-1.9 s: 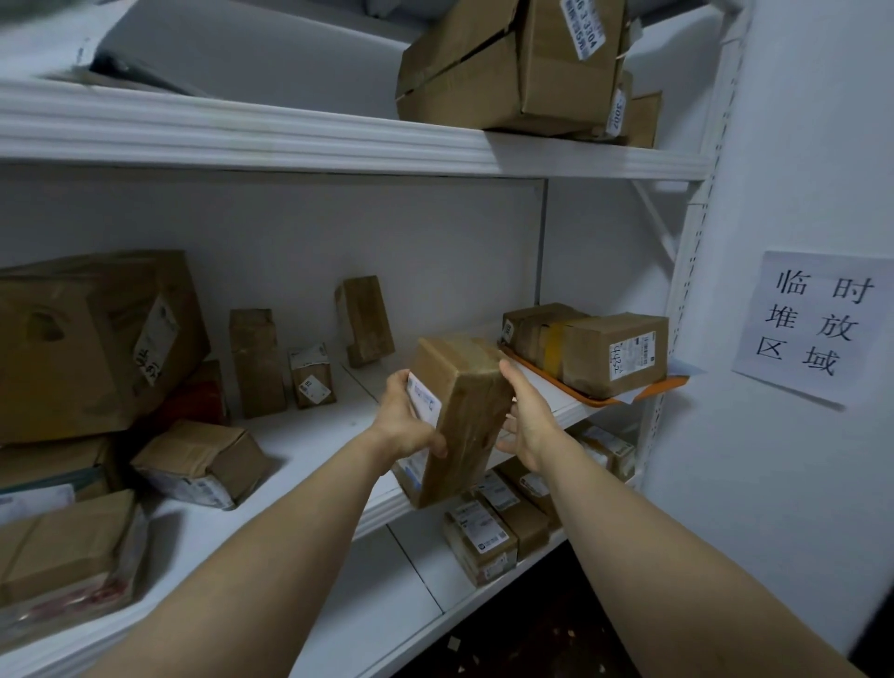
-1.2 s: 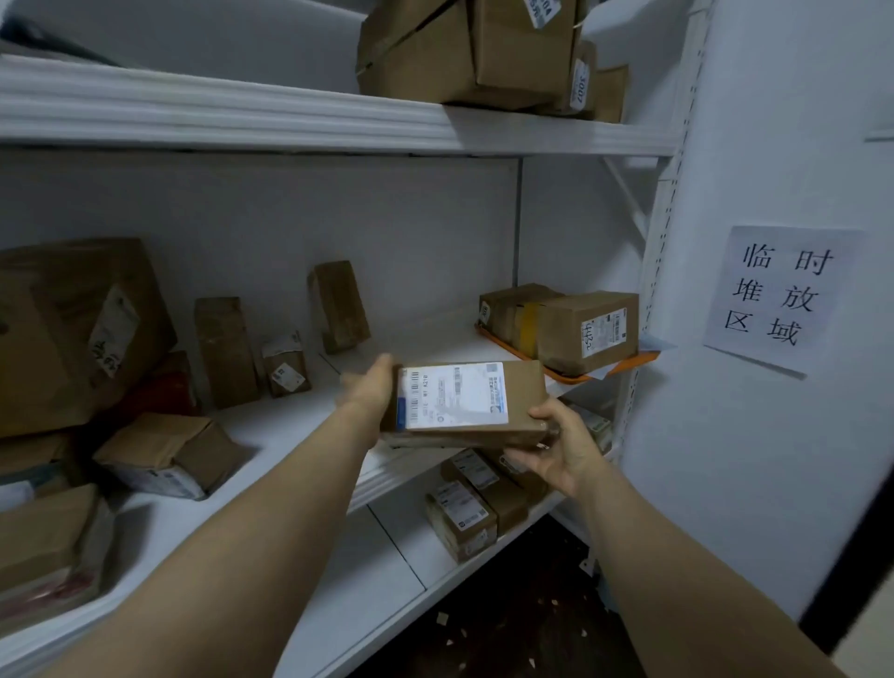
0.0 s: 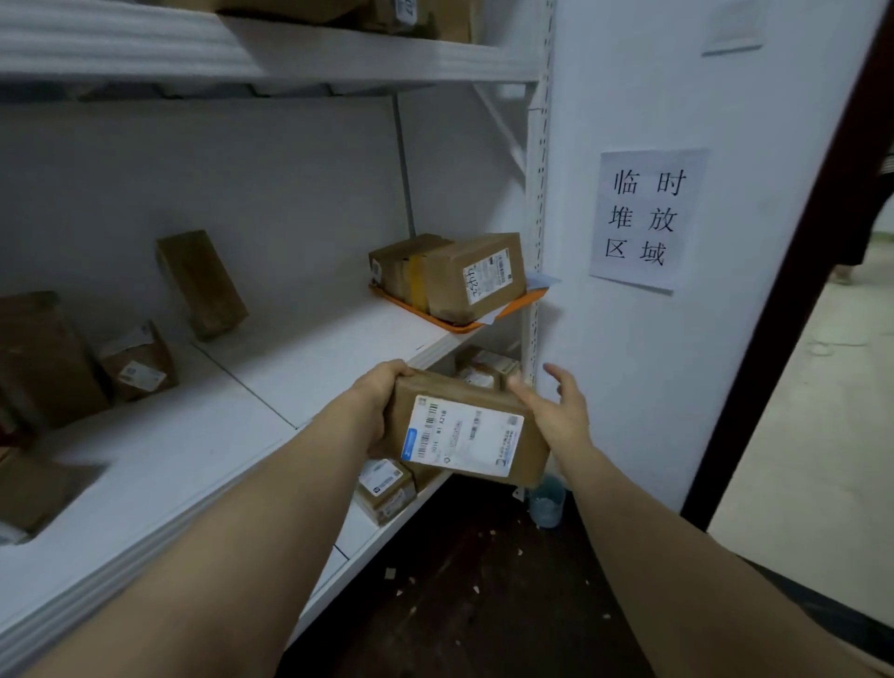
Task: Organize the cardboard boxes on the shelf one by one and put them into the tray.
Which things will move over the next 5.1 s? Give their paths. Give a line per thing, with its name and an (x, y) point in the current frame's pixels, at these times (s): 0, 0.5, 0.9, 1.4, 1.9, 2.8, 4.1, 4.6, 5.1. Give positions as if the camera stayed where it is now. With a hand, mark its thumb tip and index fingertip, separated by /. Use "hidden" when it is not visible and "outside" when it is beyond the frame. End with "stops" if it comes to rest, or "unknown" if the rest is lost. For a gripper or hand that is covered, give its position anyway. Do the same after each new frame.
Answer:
cardboard box with blue-marked white label: (467, 431) (439, 481) (378, 511) (333, 506) stops
long taped cardboard box with 1402 sticker: (201, 284) (201, 284) (201, 284) (201, 284) (201, 284) (201, 284) (201, 284) (201, 280) (229, 275)
left hand: (419, 372)/(419, 395) (394, 443)/(410, 458) (363, 489)/(360, 500) (334, 534)/(330, 532) (339, 526)/(318, 521) (368, 506)/(380, 500) unknown
right hand: (508, 376)/(535, 363) (502, 527)/(482, 436) (400, 554)/(417, 499) (350, 540)/(365, 511) (355, 528)/(349, 497) (389, 503)/(380, 495) (249, 321)/(249, 313) (239, 314)/(246, 306) (252, 314)/(259, 303)

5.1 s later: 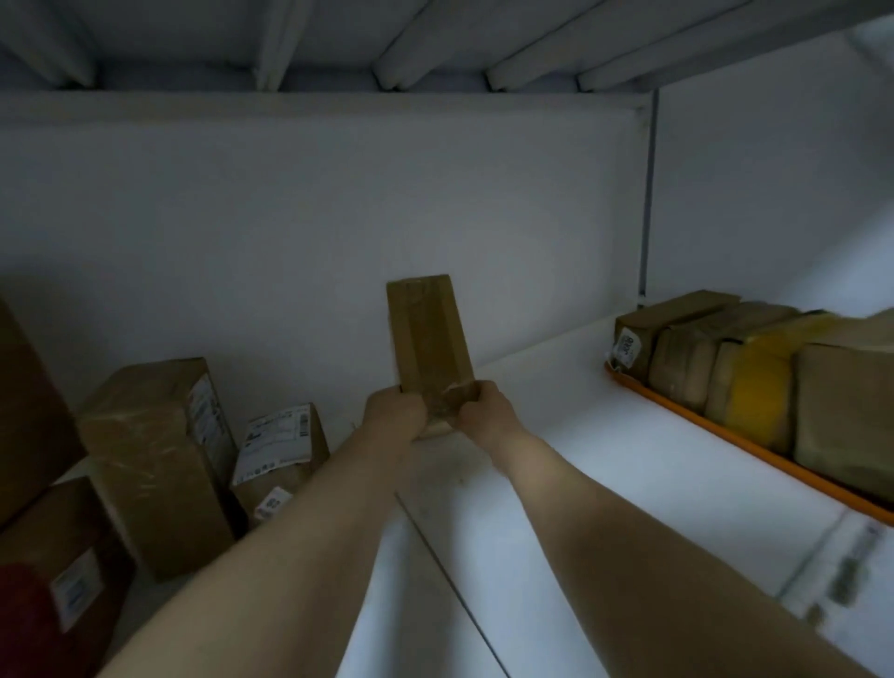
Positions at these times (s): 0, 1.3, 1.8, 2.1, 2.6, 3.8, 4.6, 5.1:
long taped cardboard box with 1402 sticker: (430, 345) outside outside outside outside outside outside outside

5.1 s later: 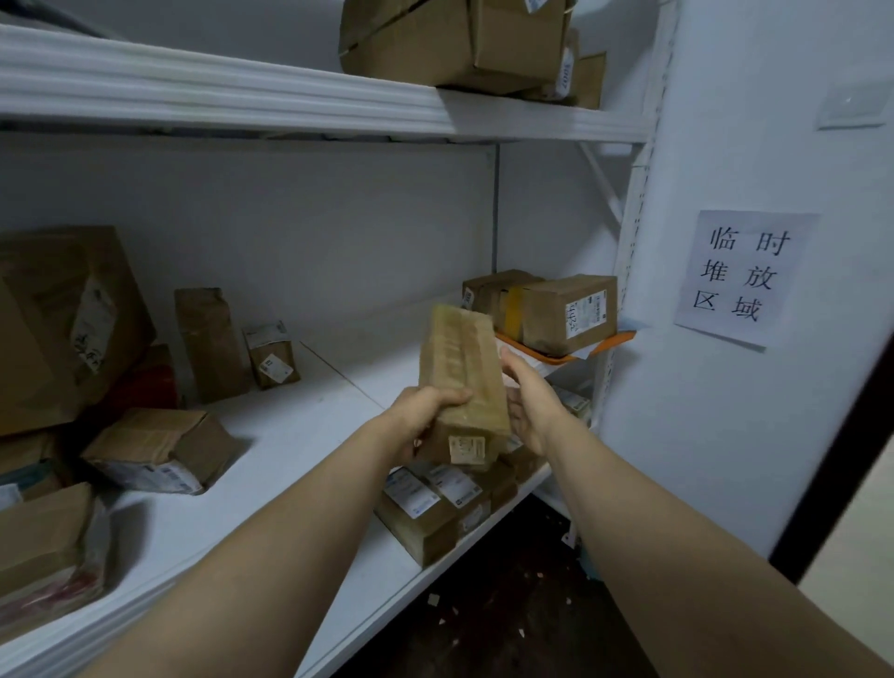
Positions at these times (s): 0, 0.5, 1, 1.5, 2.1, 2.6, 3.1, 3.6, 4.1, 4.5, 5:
long taped cardboard box with 1402 sticker: (462, 384) (476, 355) (557, 405) (591, 527) (406, 540) (367, 538) (377, 531) (378, 528) stops
left hand: (475, 390)/(462, 397) (479, 367)/(479, 379) (554, 408)/(543, 416) (567, 493)/(576, 521) (404, 557)/(403, 561) (370, 571)/(365, 577) (380, 561)/(360, 550) (387, 555)/(385, 558) (471, 502)/(478, 497) (370, 399)/(374, 401) (242, 316)/(228, 304)
right hand: (498, 350)/(482, 371) (464, 422)/(507, 369) (574, 413)/(571, 418) (580, 486)/(588, 510) (435, 542)/(437, 546) (400, 551)/(394, 528) (418, 546)/(411, 527) (422, 551)/(428, 531) (480, 472)/(488, 475) (408, 400)/(391, 404) (287, 345)/(287, 349)

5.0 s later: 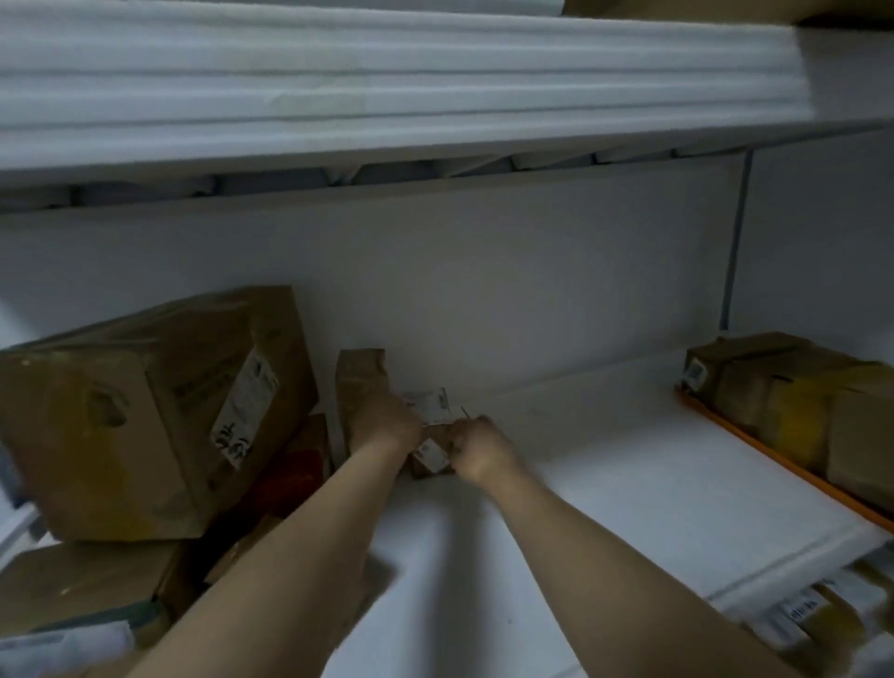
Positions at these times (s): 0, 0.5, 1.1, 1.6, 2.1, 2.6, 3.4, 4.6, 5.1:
small cardboard box with red-cornered label and 82 sticker: (433, 433) (424, 429) (455, 416) (521, 454) (567, 495) (631, 507) (669, 535) (699, 559) (789, 673)
left hand: (401, 402)/(387, 382) (382, 378)/(383, 351) (416, 395)/(403, 365) (560, 485)/(543, 470) (632, 556)/(600, 525) (576, 512)/(592, 529) (636, 507)/(592, 513) (695, 530)/(684, 548) (700, 605)/(734, 646)
right hand: (449, 443)/(448, 445) (405, 435)/(411, 404) (434, 446)/(482, 400) (515, 530)/(574, 423) (566, 598)/(628, 463) (651, 553)/(694, 496) (758, 513)/(691, 544) (834, 537)/(762, 543) (867, 640)/(813, 643)

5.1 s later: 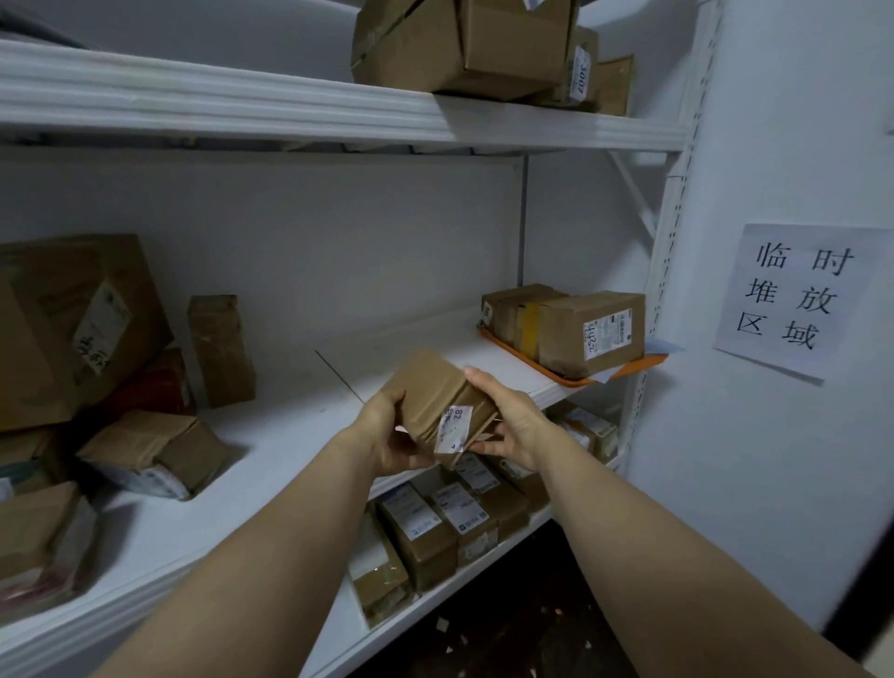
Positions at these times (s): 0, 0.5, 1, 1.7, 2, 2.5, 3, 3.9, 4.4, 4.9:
small cardboard box with red-cornered label and 82 sticker: (440, 405) (469, 444) (473, 527) (331, 608) (323, 614) (323, 610) (338, 606) stops
tall brown cardboard box with shipping label: (221, 350) (221, 350) (221, 350) (221, 350) (221, 350) (221, 350) (221, 350) (221, 350) (227, 356) (238, 365)
left hand: (412, 391)/(430, 411) (503, 473)/(499, 466) (472, 531)/(476, 538) (315, 635)/(317, 626) (307, 625)/(301, 623) (296, 643)/(312, 627) (349, 609)/(358, 606) (270, 358)/(265, 358) (227, 305)/(197, 294) (197, 309)/(193, 317)
right hand: (458, 375)/(460, 398) (505, 459)/(500, 442) (481, 522)/(479, 522) (335, 617)/(333, 600) (316, 612)/(321, 584) (320, 626)/(321, 602) (360, 588)/(362, 594) (319, 389)/(302, 358) (267, 338)/(251, 313) (237, 313)/(236, 322)

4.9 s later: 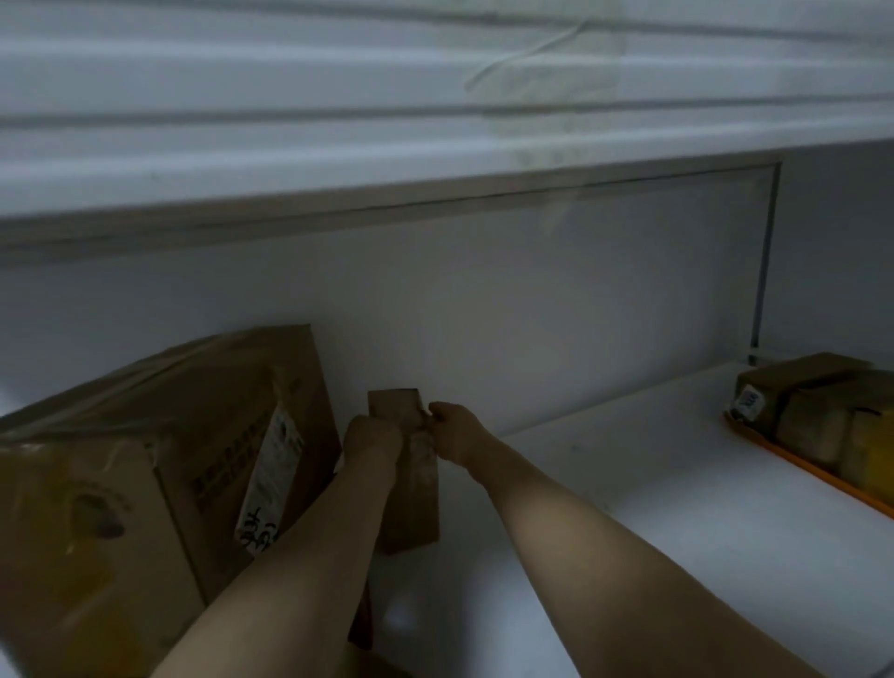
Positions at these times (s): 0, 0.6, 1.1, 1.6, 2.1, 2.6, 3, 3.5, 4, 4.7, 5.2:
tall brown cardboard box with shipping label: (405, 468) (554, 479) (689, 668) (739, 674) outside outside outside outside outside outside outside
left hand: (379, 425)/(370, 429) (555, 526)/(567, 524) (683, 648)/outside outside outside outside outside outside outside outside outside
right hand: (425, 426)/(422, 437) (581, 519)/(584, 489) (772, 654)/outside outside/(793, 620) outside outside outside outside outside outside outside

